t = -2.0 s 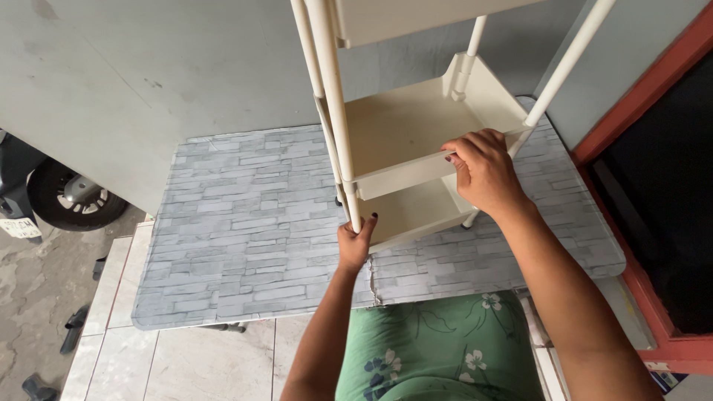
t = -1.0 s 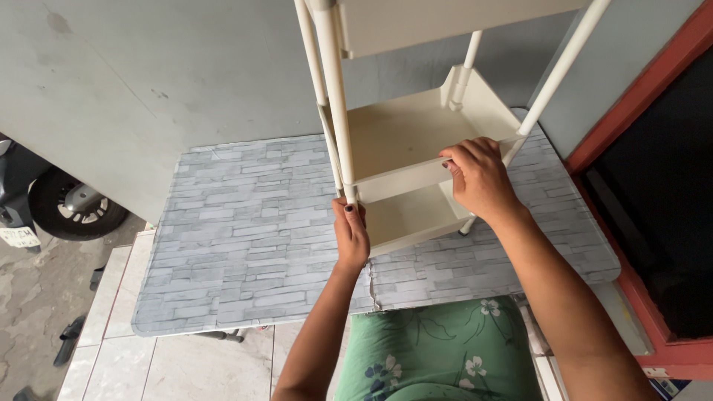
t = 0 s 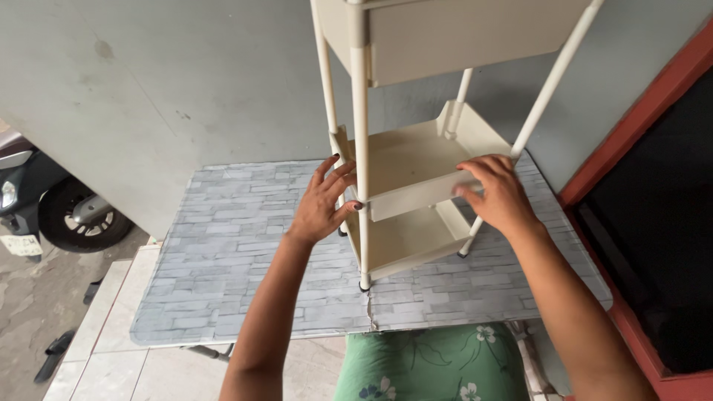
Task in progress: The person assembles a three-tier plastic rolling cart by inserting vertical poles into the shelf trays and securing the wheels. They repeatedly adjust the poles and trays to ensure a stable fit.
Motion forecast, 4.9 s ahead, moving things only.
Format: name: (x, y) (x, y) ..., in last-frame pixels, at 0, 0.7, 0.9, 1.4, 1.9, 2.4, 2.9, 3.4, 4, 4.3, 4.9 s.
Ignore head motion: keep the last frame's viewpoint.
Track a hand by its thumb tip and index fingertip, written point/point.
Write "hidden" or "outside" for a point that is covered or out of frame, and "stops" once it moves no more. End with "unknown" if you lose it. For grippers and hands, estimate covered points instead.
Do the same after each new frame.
cream three-tier plastic rolling cart: (421, 156) (434, 152) (437, 152) (436, 153) (435, 150) (431, 149) (429, 148) (428, 149) (434, 149) (451, 148) (480, 146)
left hand: (364, 207)/(359, 177) (431, 216)/(409, 194) (430, 214)/(418, 194) (427, 210)/(435, 194) (431, 205)/(438, 193) (430, 201)/(435, 192) (430, 202)/(435, 194) (429, 202)/(436, 194) (442, 199)/(448, 186) (485, 197)/(485, 187) (535, 193)/(545, 182)
right hand: (456, 191)/(460, 169) (482, 174)/(486, 145) (486, 183)/(494, 161) (422, 245)/(414, 234) (421, 240)/(413, 235) (422, 230)/(430, 220) (413, 224)/(429, 225) (416, 226)/(427, 223) (429, 223)/(440, 221) (470, 221)/(478, 217) (515, 222)/(525, 205)

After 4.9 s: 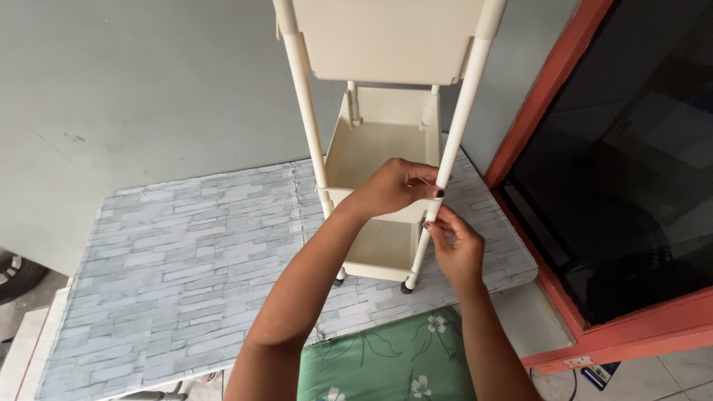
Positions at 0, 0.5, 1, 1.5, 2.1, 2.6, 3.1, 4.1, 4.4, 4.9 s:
left hand: (439, 191)/(446, 180) (438, 192)/(447, 180) (436, 190)/(443, 179) (434, 186)/(443, 174) (436, 185)/(445, 174) (437, 184)/(445, 174) (437, 185)/(444, 174) (439, 183)/(444, 171) (436, 185)/(439, 170) (326, 206)/(320, 194)
right hand: (428, 221)/(435, 203) (428, 220)/(432, 208) (427, 220)/(432, 204) (424, 216)/(426, 203) (426, 214)/(432, 198) (427, 213)/(429, 197) (428, 215)/(430, 205) (429, 213)/(430, 202) (427, 220)/(432, 206) (437, 254)/(437, 244)

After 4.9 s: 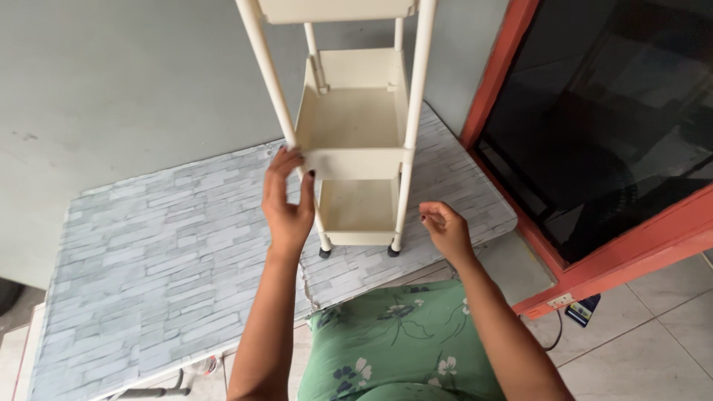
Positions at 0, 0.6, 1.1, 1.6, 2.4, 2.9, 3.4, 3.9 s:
cream three-tier plastic rolling cart: (354, 117) (357, 122) (363, 125) (369, 126) (367, 128) (368, 130) (365, 129) (339, 135)
left hand: (309, 175)/(301, 163) (316, 206)/(314, 190) (331, 214)/(329, 202) (339, 221)/(339, 208) (339, 232)/(337, 220) (342, 243)/(338, 234) (339, 244)/(337, 232) (319, 252)/(315, 246)
right hand: (423, 216)/(422, 207) (408, 220)/(408, 205) (417, 212)/(412, 201) (420, 214)/(412, 201) (420, 216)/(414, 208) (420, 227)/(414, 218) (416, 228)/(412, 219) (392, 233)/(390, 226)

